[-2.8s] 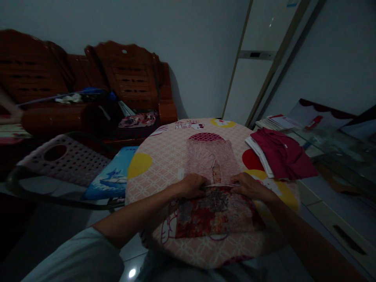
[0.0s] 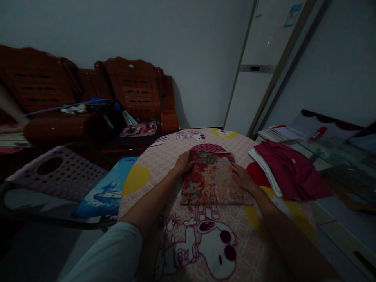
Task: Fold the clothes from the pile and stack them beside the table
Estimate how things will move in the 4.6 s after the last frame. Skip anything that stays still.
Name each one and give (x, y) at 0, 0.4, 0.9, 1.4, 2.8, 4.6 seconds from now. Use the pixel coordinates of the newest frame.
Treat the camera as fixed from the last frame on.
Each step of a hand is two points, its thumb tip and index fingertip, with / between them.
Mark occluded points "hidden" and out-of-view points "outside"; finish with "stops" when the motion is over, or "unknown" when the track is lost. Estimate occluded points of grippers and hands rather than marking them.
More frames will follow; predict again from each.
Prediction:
pink floral shirt: (215, 179) (213, 180) (215, 180) (216, 184) stops
left hand: (194, 162)/(192, 152) (193, 153)/(189, 152) (193, 152)/(193, 149) (189, 175)/(194, 170) (209, 185)/(214, 174) (191, 172)/(190, 169)
right hand: (231, 173)/(228, 166) (228, 156)/(229, 155) (229, 154)/(229, 153) (243, 176)/(240, 174) (229, 180)/(224, 171) (229, 181)/(225, 171)

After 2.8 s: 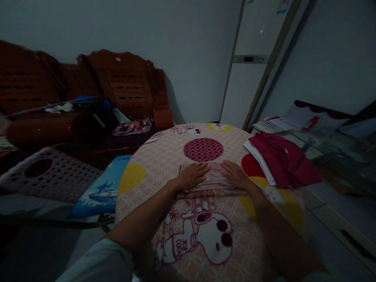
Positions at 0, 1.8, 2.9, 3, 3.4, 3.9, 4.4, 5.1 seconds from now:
left hand: (205, 178)/(210, 168) (187, 167)/(185, 164) (187, 166)/(187, 165) (187, 167)/(187, 165) (187, 167)/(187, 165) (184, 158)/(186, 165) (186, 162)/(186, 164) (187, 167)/(188, 165)

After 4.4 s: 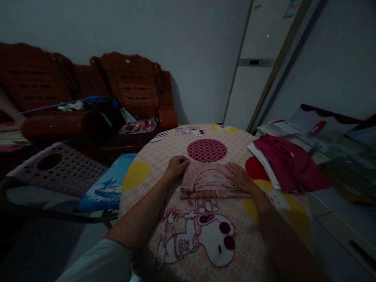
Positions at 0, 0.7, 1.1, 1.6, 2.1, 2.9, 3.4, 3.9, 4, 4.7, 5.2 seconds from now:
right hand: (228, 175)/(224, 166) (228, 175)/(223, 166) (228, 175)/(224, 166) (228, 175)/(224, 166) (229, 175)/(224, 166) (228, 175)/(224, 166) (229, 174)/(225, 165) (234, 169)/(235, 166) (234, 170)/(235, 166) (239, 165)/(242, 165) (241, 165)/(243, 165)

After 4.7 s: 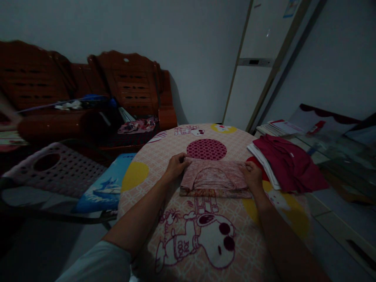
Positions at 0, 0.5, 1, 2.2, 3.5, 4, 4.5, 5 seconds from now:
left hand: (191, 162)/(191, 159) (190, 162)/(190, 160) (189, 163)/(189, 161) (200, 171)/(202, 169) (203, 172)/(204, 173) (200, 174)/(203, 172) (200, 172)/(201, 172) (209, 184)/(212, 179)
right hand: (239, 165)/(242, 165) (240, 165)/(243, 165) (240, 166)/(242, 165) (224, 175)/(222, 172) (224, 175)/(219, 173) (226, 175)/(222, 173) (227, 174)/(224, 174) (224, 175)/(219, 174)

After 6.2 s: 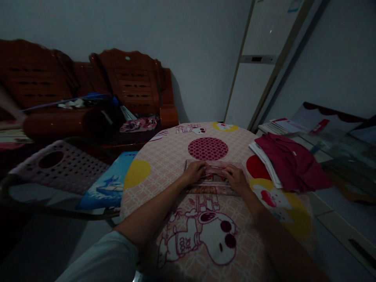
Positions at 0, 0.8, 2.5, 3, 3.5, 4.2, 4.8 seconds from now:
left hand: (205, 168)/(208, 171) (205, 167)/(205, 172) (211, 174)/(207, 180) (209, 177)/(211, 178) (210, 181)/(214, 167) (211, 180)/(214, 167) (209, 174)/(212, 165)
right hand: (222, 171)/(222, 176) (223, 170)/(221, 174) (222, 173)/(225, 180) (221, 176)/(223, 179) (221, 175)/(222, 177) (219, 176)/(218, 165) (219, 175)/(218, 165)

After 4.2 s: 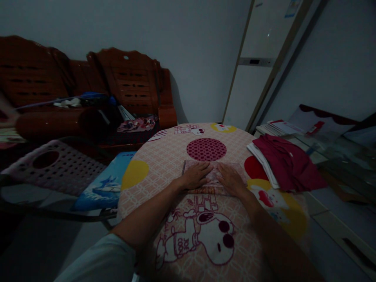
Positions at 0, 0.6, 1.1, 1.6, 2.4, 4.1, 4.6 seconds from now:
pink floral shirt: (213, 178) (211, 178) (210, 178) (209, 177) hidden (162, 157) (162, 157)
left hand: (209, 181)/(213, 168) (207, 175)/(210, 166) (203, 171)/(204, 171) (202, 170)/(205, 169) unknown
right hand: (217, 176)/(216, 166) (217, 175)/(216, 166) (216, 175)/(215, 166) (217, 175)/(215, 166) (235, 165)/(229, 165) unknown

